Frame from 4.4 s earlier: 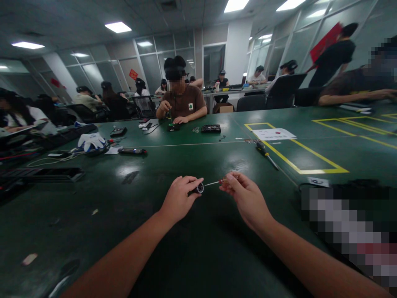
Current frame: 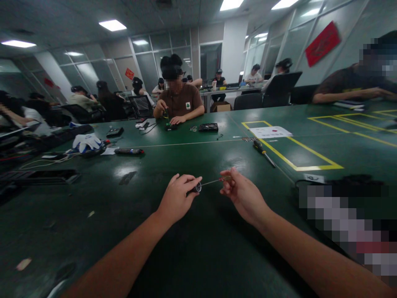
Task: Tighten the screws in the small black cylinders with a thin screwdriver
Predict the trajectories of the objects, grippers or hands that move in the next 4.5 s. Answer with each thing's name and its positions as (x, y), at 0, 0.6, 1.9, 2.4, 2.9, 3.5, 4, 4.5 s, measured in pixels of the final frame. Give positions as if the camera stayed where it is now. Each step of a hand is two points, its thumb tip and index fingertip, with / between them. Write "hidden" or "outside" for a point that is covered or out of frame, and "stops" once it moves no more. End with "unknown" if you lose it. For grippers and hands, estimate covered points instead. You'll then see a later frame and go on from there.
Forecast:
right hand: (231, 166)/(222, 173) (230, 168)/(227, 174) (225, 171)/(220, 174) (224, 174)/(220, 174) (224, 176)/(220, 176) (224, 177)/(219, 177) (221, 179)/(217, 177) (222, 176)/(219, 177)

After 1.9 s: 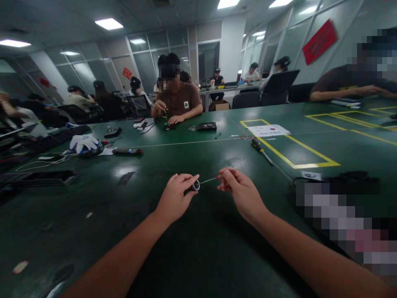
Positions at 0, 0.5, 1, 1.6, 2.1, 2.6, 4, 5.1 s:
right hand: (223, 170)/(218, 173) (222, 173)/(218, 173) (222, 175)/(218, 175) (222, 175)/(217, 176) (219, 178)/(215, 176) (219, 174)/(217, 176) (219, 176)/(214, 174) (218, 178)/(215, 177)

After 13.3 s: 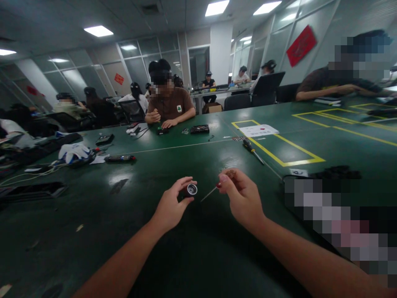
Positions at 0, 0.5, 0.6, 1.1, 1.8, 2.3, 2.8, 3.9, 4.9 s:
thin red-handled screwdriver: (215, 189) (210, 185) (210, 186) (205, 191) (208, 183) (211, 179) (209, 183) (206, 186) (211, 182)
left hand: (192, 198)/(192, 177) (191, 198)/(196, 184) (192, 198)/(196, 184) (192, 196)/(192, 183) (191, 195)/(195, 183) (191, 194)/(192, 180) (189, 193)/(192, 180) (189, 194)/(192, 181) (187, 190)/(189, 179)
right hand: (220, 175)/(218, 181) (214, 182)/(211, 180) (215, 183)/(211, 180) (205, 196)/(200, 194) (213, 177)/(209, 179) (220, 171)/(215, 174) (214, 178)/(211, 179) (211, 183)/(207, 183) (215, 177)/(212, 178)

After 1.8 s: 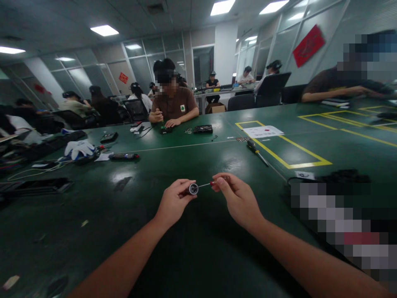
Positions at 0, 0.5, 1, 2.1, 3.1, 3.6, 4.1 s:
small black cylinder with silver rim: (192, 190) (191, 188) (191, 188) (191, 188) (187, 185) (195, 201) (178, 185)
left hand: (194, 195)/(198, 182) (194, 193)/(196, 179) (192, 193)/(195, 179) (192, 193)/(195, 180) (190, 189)/(192, 179) (200, 204)/(201, 198) (186, 182)/(187, 179)
right hand: (217, 177)/(212, 179) (224, 171)/(219, 174) (219, 178)/(215, 179) (215, 183)/(211, 183) (220, 177)/(216, 178) stops

